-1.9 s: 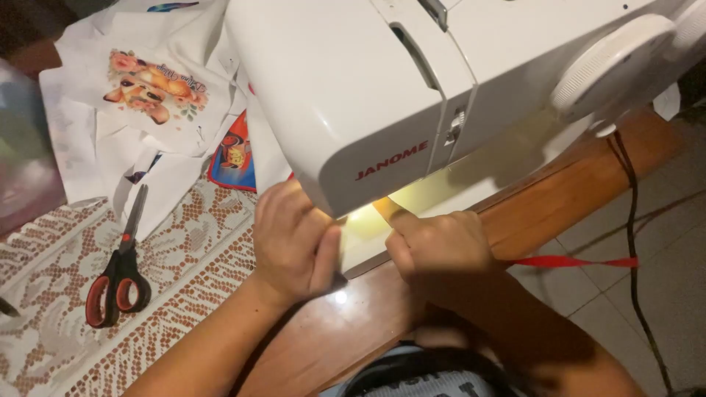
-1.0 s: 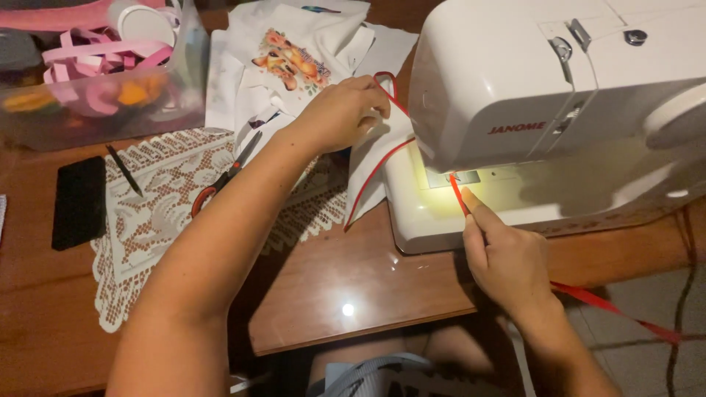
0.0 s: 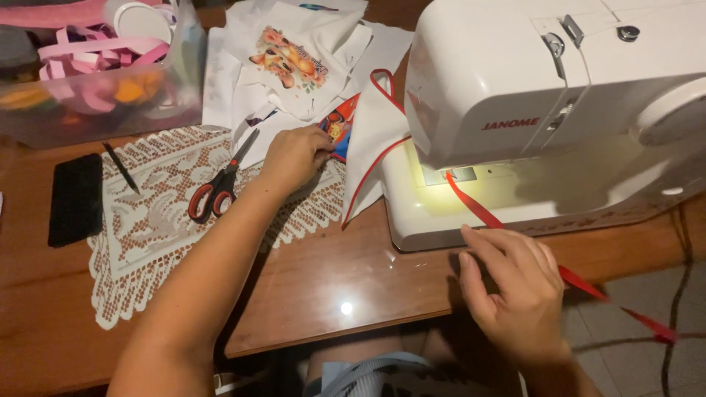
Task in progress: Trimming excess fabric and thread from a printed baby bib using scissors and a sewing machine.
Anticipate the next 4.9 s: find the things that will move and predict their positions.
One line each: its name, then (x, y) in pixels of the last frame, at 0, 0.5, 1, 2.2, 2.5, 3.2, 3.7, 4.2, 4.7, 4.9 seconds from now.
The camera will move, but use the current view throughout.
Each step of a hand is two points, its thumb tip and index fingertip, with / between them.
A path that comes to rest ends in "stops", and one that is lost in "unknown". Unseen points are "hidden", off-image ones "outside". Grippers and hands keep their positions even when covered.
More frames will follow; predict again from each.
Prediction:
red and black scissors: (225, 179) (225, 179) (225, 175) (302, 304) (344, 300) (377, 252) (358, 243) (357, 243) (372, 289) (371, 302)
car-print baby bib: (364, 138) (350, 182) (319, 203) (328, 209) (328, 209) (326, 223) (309, 228) (300, 236) stops
left hand: (326, 155)/(333, 149) (305, 201)/(314, 197) (240, 196)/(220, 173) (298, 314)/(299, 276) (313, 294)/(318, 257) (301, 260)/(306, 251) (249, 266)/(256, 263) (271, 315)/(262, 306) (275, 322)/(269, 308) (278, 319)/(273, 315)
right hand: (467, 251)/(465, 234) (401, 265)/(396, 257) (354, 294)/(347, 284) (336, 356)/(339, 327) (361, 323)/(360, 301) (363, 280)/(364, 265) (355, 273)/(356, 266) (358, 277)/(355, 266) (410, 307)/(408, 294) (413, 318)/(423, 310)

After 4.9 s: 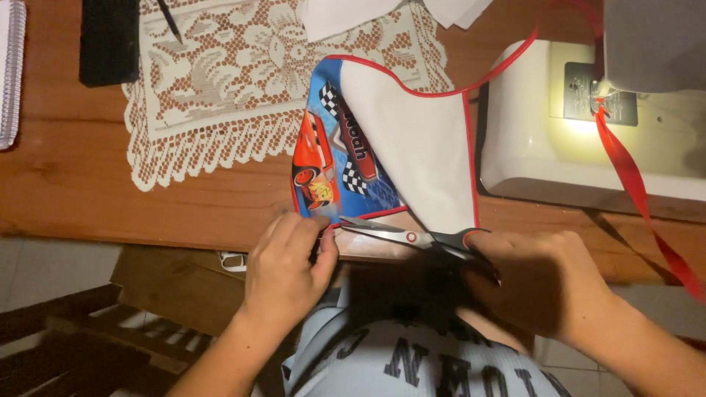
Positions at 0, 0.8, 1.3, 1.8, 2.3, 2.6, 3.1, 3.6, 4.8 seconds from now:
red and black scissors: (428, 239) (420, 242) (416, 244) (411, 239) (426, 265) (419, 271) (401, 268) (386, 261) (304, 238)
car-print baby bib: (384, 143) (381, 146) (380, 145) (376, 143) (370, 162) stops
left hand: (328, 232)/(323, 227) (322, 234)/(323, 240) (315, 231)/(315, 237) (309, 235)/(311, 239) (305, 270)/(312, 274) (314, 277)/(303, 265) (316, 277)/(316, 293) (320, 287)/(324, 292) (297, 244)/(322, 229)
right hand: (474, 271)/(490, 265) (465, 269)/(482, 262) (460, 266)/(473, 259) (457, 256)/(473, 263) (470, 299)/(488, 291) (470, 307)/(485, 297) (446, 300)/(453, 280) (431, 284)/(440, 257) (345, 286)/(354, 269)

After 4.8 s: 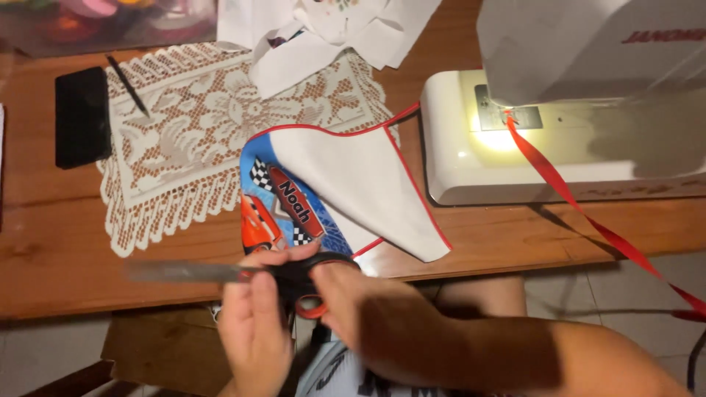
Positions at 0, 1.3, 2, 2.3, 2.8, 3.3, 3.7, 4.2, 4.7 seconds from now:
red and black scissors: (270, 275) (295, 271) (346, 279) (411, 244) (398, 193) (403, 182) stops
car-print baby bib: (331, 198) (341, 190) (345, 189) (345, 189) (324, 209) (332, 200) stops
left hand: (259, 280)/(283, 263) (308, 267)/(331, 247) (341, 269)/(360, 271) (397, 283)/(375, 218) (337, 290)/(357, 253) (367, 252)/(375, 245) (362, 237)/(369, 242) (359, 269)/(373, 258) (353, 251)/(353, 254)
right hand: (318, 314)/(323, 296) (431, 210)/(427, 213) (376, 301)/(397, 277) (427, 274)/(433, 257) (386, 237)/(392, 227) (387, 227)/(391, 215) stops

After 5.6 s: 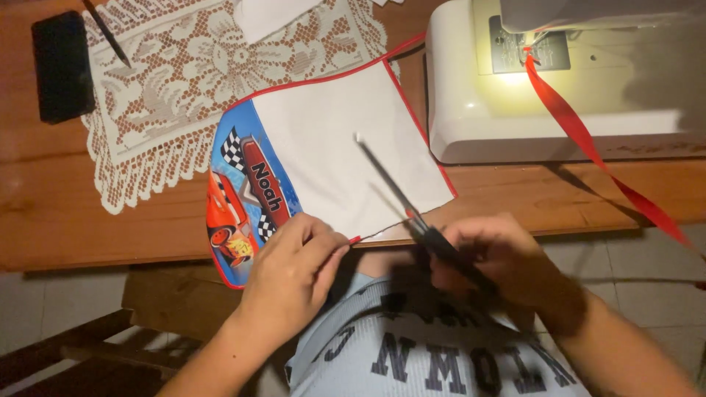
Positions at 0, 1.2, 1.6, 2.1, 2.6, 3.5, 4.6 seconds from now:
red and black scissors: (421, 227) (416, 251) (443, 266) (260, 223) (158, 106) (172, 118) (169, 115)
car-print baby bib: (322, 168) (326, 171) (318, 183) (318, 183) (317, 190) (318, 186) (321, 204)
red binding ribbon: (601, 165) (601, 165) (601, 165) (601, 165) (601, 165) (601, 165) (644, 216)
left hand: (342, 248)/(342, 240) (348, 242)/(360, 237) (74, 295)/(60, 288) (252, 209)/(289, 200) (156, 87)/(126, 88) (171, 91)/(161, 73) (375, 47)/outside
right hand: (439, 274)/(451, 274) (463, 276)/(478, 253) (488, 303)/(512, 281) (339, 268)/(320, 237) (398, 240)/(399, 236) (398, 231)/(393, 225) (528, 118)/(556, 106)

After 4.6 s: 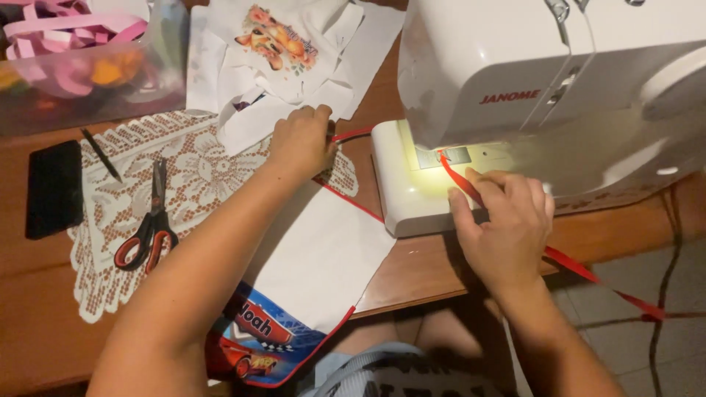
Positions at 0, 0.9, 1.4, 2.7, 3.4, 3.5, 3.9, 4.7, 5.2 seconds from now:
car-print baby bib: (298, 281) (320, 260) (307, 194) stops
red binding ribbon: (554, 255) (573, 252) (581, 249) (584, 251) (580, 255) (581, 251) stops
left hand: (334, 147)/(328, 113) (386, 120)/(391, 97) (452, 207)/(468, 164) (453, 233)/(425, 210) (462, 225)/(474, 176) (462, 229)/(474, 176) (460, 228)/(473, 173) (461, 221)/(468, 161) (452, 218)/(461, 162)
right hand: (453, 191)/(469, 182) (469, 191)/(470, 179) (464, 211)/(464, 189) (464, 217)/(467, 195) (461, 240)/(456, 208) (466, 233)/(462, 202) (477, 218)/(468, 193) (461, 222)/(465, 188) (462, 223)/(459, 182)

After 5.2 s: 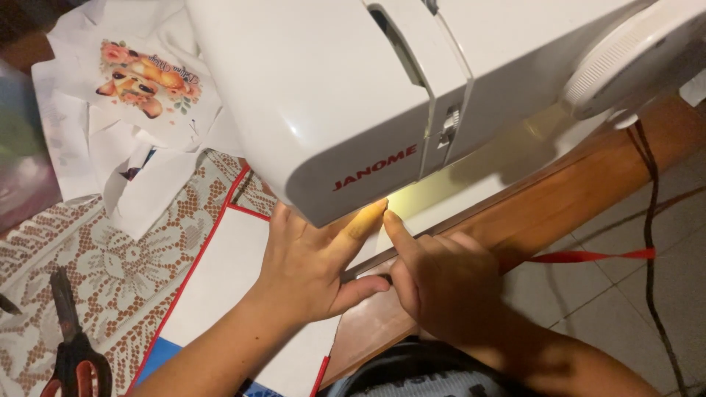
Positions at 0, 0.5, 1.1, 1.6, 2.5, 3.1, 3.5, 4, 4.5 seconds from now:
red binding ribbon: (549, 258) (544, 258) (538, 260) (534, 257) (526, 277) (535, 273) (538, 272) (537, 270) (537, 260)
left hand: (386, 285)/(381, 205) (383, 280)/(371, 210) (377, 288)/(363, 215) (371, 286)/(360, 218) (376, 271)/(386, 198) (383, 275)/(387, 199) (383, 275)/(386, 198) (382, 276)/(388, 195) (379, 275)/(382, 199)
right hand: (410, 262)/(392, 215) (410, 252)/(386, 207) (405, 237)/(383, 204) (408, 231)/(404, 243) (417, 273)/(406, 240) (424, 278)/(414, 242) (422, 277)/(405, 241) (419, 264)/(400, 232) (413, 254)/(393, 222)

